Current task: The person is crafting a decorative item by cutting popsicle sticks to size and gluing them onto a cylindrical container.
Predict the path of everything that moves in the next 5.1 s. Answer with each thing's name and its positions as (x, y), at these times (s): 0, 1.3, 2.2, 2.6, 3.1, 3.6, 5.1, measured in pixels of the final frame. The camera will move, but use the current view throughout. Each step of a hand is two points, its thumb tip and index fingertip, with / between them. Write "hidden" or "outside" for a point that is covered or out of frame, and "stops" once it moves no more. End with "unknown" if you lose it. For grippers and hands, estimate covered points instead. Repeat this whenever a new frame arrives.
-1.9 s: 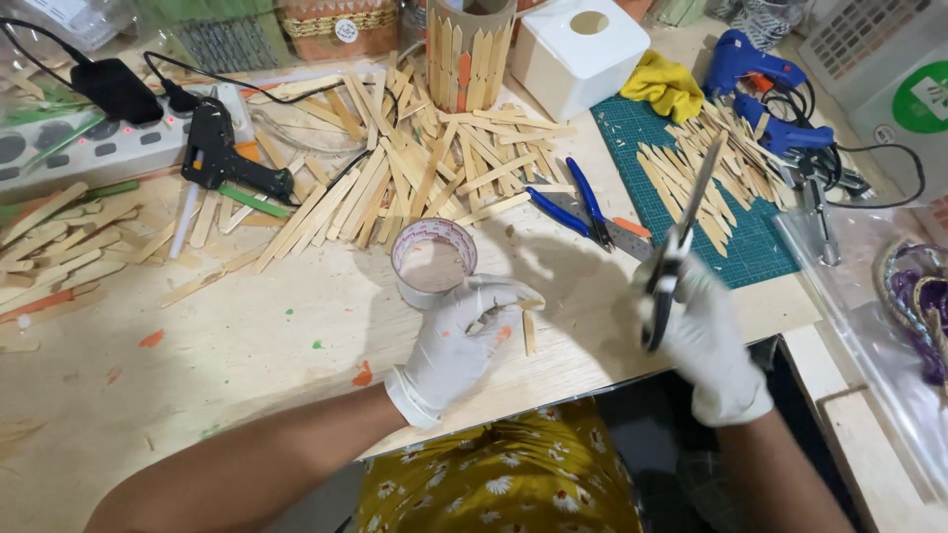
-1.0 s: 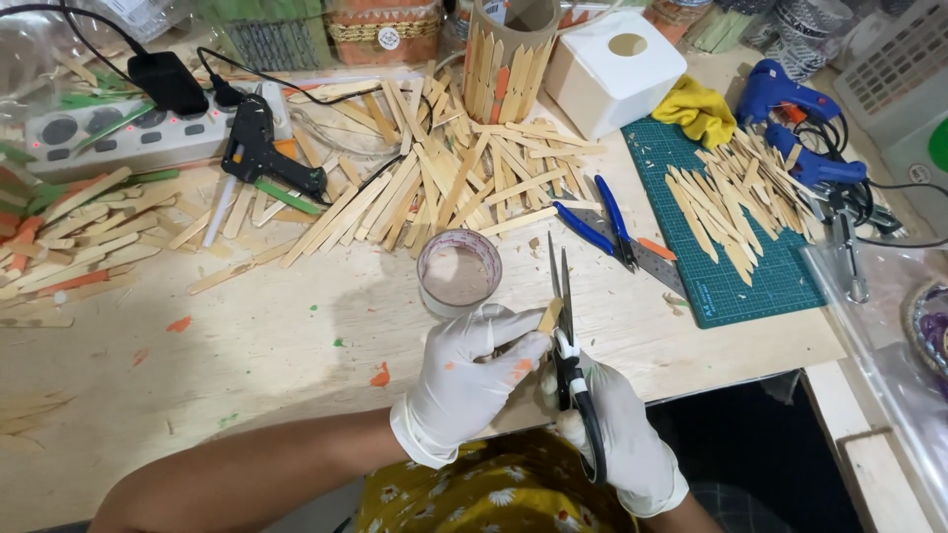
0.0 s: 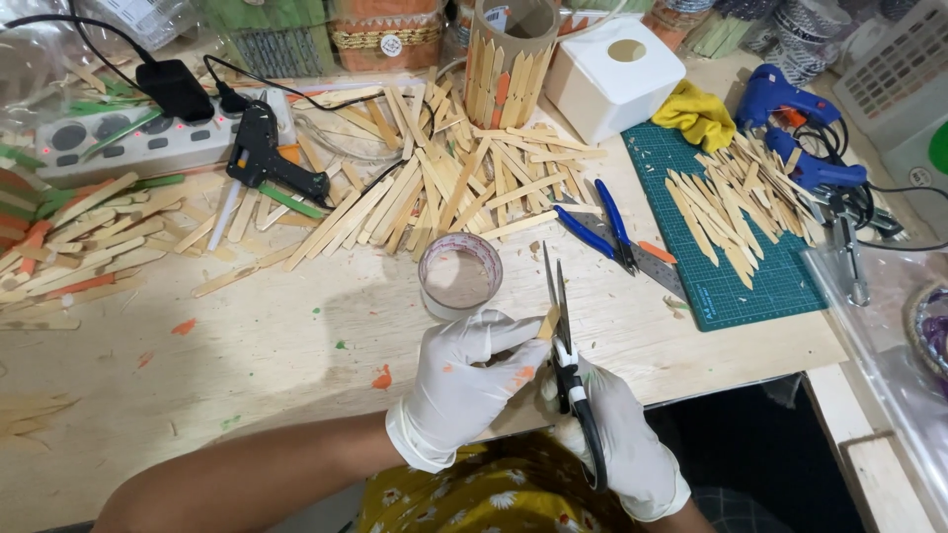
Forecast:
black and white scissors: (567, 360) (575, 367) (594, 380) (592, 364) (650, 338) (646, 332) (578, 401)
short pointed popsicle stick: (548, 324) (558, 341) (561, 337) (570, 342) (571, 380) (560, 382) (556, 376)
left hand: (540, 343)/(546, 330) (554, 350)/(555, 351) (548, 357)/(556, 354) (548, 362)/(566, 362) (548, 398)/(560, 389) (567, 389)/(563, 386) (565, 371)/(560, 373)
right hand: (553, 412)/(553, 410) (561, 414)/(550, 389) (565, 434)/(570, 416) (579, 414)/(568, 398) (585, 376)/(590, 367) (589, 376)/(586, 381) (585, 473)/(575, 450)

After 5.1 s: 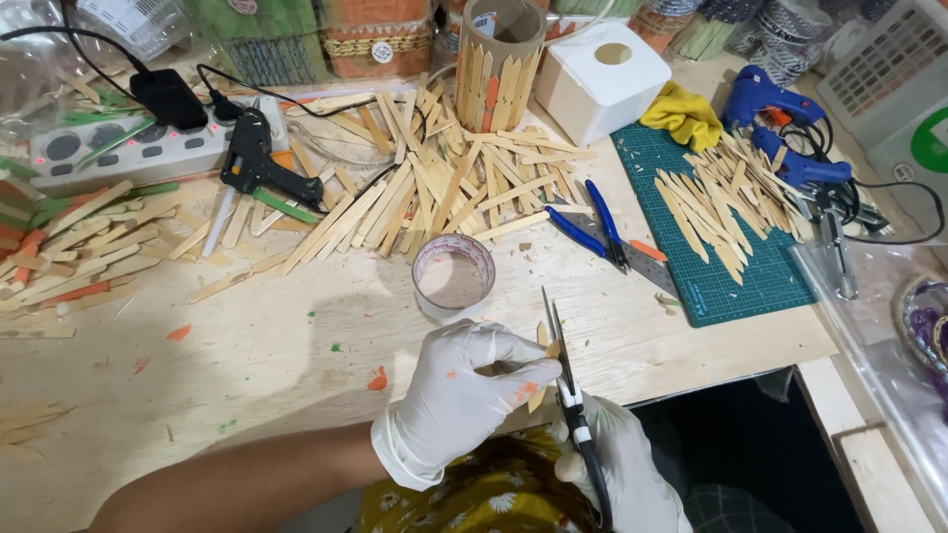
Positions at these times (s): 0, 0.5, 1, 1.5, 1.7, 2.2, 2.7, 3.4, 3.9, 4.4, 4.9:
black and white scissors: (570, 400) (575, 408) (578, 409) (602, 367) (612, 286) (615, 264) (622, 268) stops
white cylindrical tape core: (453, 277) (453, 277) (453, 277) (453, 277) (453, 277) (453, 277) (453, 277) (455, 236) (442, 235) (443, 244) (435, 234)
short pointed popsicle stick: (545, 373) (555, 387) (553, 395) (549, 371) (546, 340) (527, 301) (523, 288) (499, 223) (452, 241) (451, 248) (452, 251)
left hand: (554, 368)/(549, 370) (562, 382)/(553, 392) (563, 388)/(553, 395) (558, 370)/(547, 378) (547, 352)/(544, 345) (526, 306)/(524, 289) (514, 318)/(513, 278) (469, 278)/(457, 246) (481, 273)/(465, 254) (459, 262)/(447, 248) (460, 249)/(450, 252)
right hand: (578, 471)/(568, 448) (592, 481)/(567, 453) (551, 458)/(567, 458) (574, 412)/(602, 418) (606, 345)/(639, 339) (634, 302)/(646, 275) (509, 309)/(519, 295) (496, 234)/(502, 223) (477, 248)/(475, 245) (478, 252)/(471, 243) (475, 252)/(484, 238)

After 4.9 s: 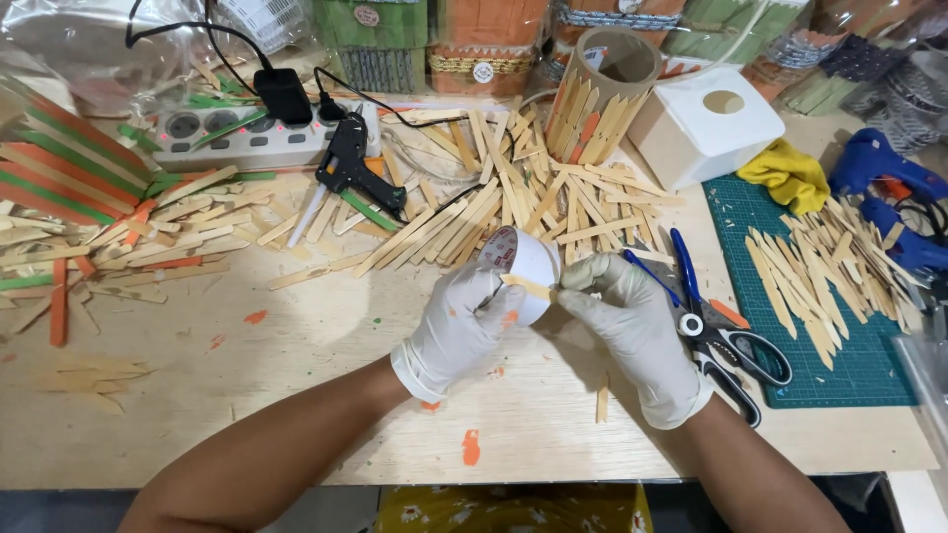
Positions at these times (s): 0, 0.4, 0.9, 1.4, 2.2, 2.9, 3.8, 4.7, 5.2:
black hot glue gun: (350, 161) (350, 161) (350, 161) (350, 161) (350, 161) (350, 161) (350, 161) (361, 148) (479, 141)
white cylindrical tape core: (520, 272) (531, 283) (526, 287) (524, 279) (519, 291) (490, 286) (470, 327) stops
short pointed popsicle stick: (527, 287) (532, 298) (531, 293) (530, 297) (521, 298) (558, 300) (424, 200) (266, 126) (362, 164)
left hand: (537, 287)/(525, 287) (533, 301)/(512, 315) (535, 309)/(515, 324) (527, 299)/(512, 303) (517, 307)/(502, 319) (518, 328)/(487, 340) (443, 234)/(432, 210) (279, 156)/(268, 137) (358, 187)/(351, 170)
right hand: (552, 293)/(563, 280) (547, 313)/(583, 305) (544, 321)/(582, 307) (545, 320)/(587, 312) (565, 293)/(596, 294) (576, 292)/(584, 284) (424, 233)/(432, 219) (373, 188)/(389, 139) (481, 188)/(480, 146)

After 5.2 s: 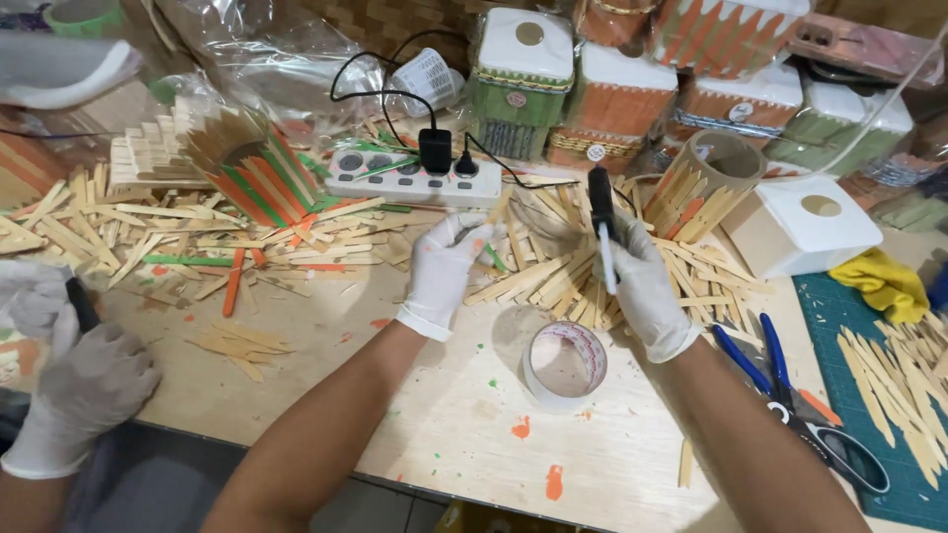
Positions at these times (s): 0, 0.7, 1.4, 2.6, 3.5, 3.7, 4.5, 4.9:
black hot glue gun: (600, 204) (602, 232) (575, 258) (573, 255) (565, 259) (559, 261) (555, 225) (561, 235)
short pointed popsicle stick: (498, 209) (499, 211) (516, 233) (519, 233) (512, 234) (517, 237) (543, 242) (560, 260)
left hand: (490, 227)/(488, 213) (500, 239)/(500, 232) (513, 263)/(507, 249) (520, 265)/(512, 251) (515, 268)/(506, 252) (512, 267)/(504, 251) (543, 274)/(540, 260) (555, 290)/(556, 285)
right hand: (599, 243)/(600, 209) (590, 252)/(580, 278) (563, 270)/(569, 289) (567, 273)/(572, 296) (553, 269)/(557, 269) (550, 273)/(556, 266) (568, 256)/(559, 229) (551, 284)/(548, 268)

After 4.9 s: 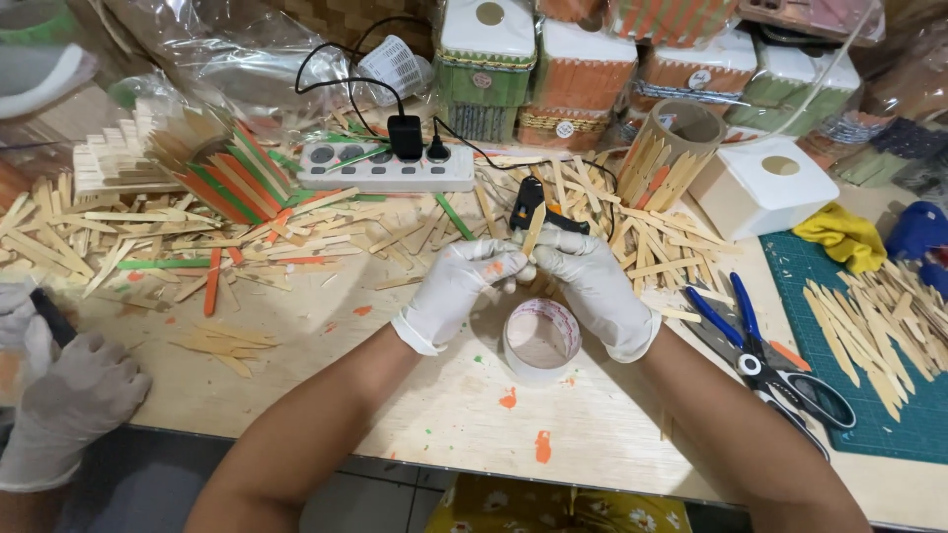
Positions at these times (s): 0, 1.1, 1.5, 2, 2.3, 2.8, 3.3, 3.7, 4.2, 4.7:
white cylindrical tape core: (541, 341) (551, 309) (551, 297) (548, 295) (550, 297) stops
short pointed popsicle stick: (533, 231) (634, 273) (592, 298) (566, 303) (565, 302) (558, 300) (557, 297) (556, 303) stops
left hand: (530, 260)/(531, 255) (566, 354)/(557, 338) (577, 339)/(573, 313) (571, 332)/(561, 324) (572, 344)/(562, 325) (576, 331)/(570, 315) (574, 320)/(565, 328) (567, 318)/(559, 324) (565, 321)/(556, 325) (564, 320)/(553, 330)
right hand: (527, 256)/(523, 240) (628, 284)/(629, 276) (595, 317)/(607, 310) (592, 321)/(595, 321) (585, 320)/(588, 315) (582, 331)/(581, 321) (584, 324)/(580, 316) (610, 319)/(609, 313) (580, 324)/(577, 317) (571, 323)/(573, 327)

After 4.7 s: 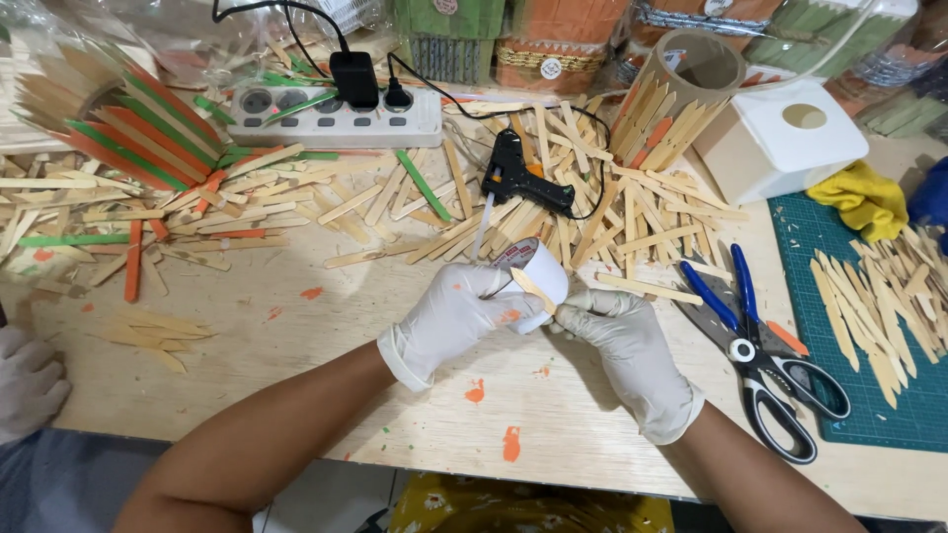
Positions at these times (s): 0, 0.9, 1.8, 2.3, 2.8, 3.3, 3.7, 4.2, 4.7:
white cylindrical tape core: (530, 278) (529, 277) (523, 272) (523, 276) (524, 278) (533, 297) (536, 299) (529, 297) (535, 310)
short pointed popsicle stick: (532, 290) (529, 288) (529, 293) (531, 313) (530, 308) (528, 337) (534, 326) (531, 318) (536, 354)
left hand: (538, 306)/(526, 317) (546, 312)/(531, 317) (548, 316)/(528, 315) (542, 329)/(512, 324) (531, 331)/(509, 330) (516, 349)/(507, 331) (536, 361)/(522, 317) (535, 343)/(521, 327) (528, 367)/(538, 339)
right hand: (546, 310)/(548, 313) (546, 312)/(547, 311) (543, 318)/(543, 315) (535, 315)/(549, 327) (546, 307)/(548, 329) (557, 325)/(549, 286) (561, 324)/(557, 311) (553, 324)/(552, 311) (594, 327)/(585, 284)

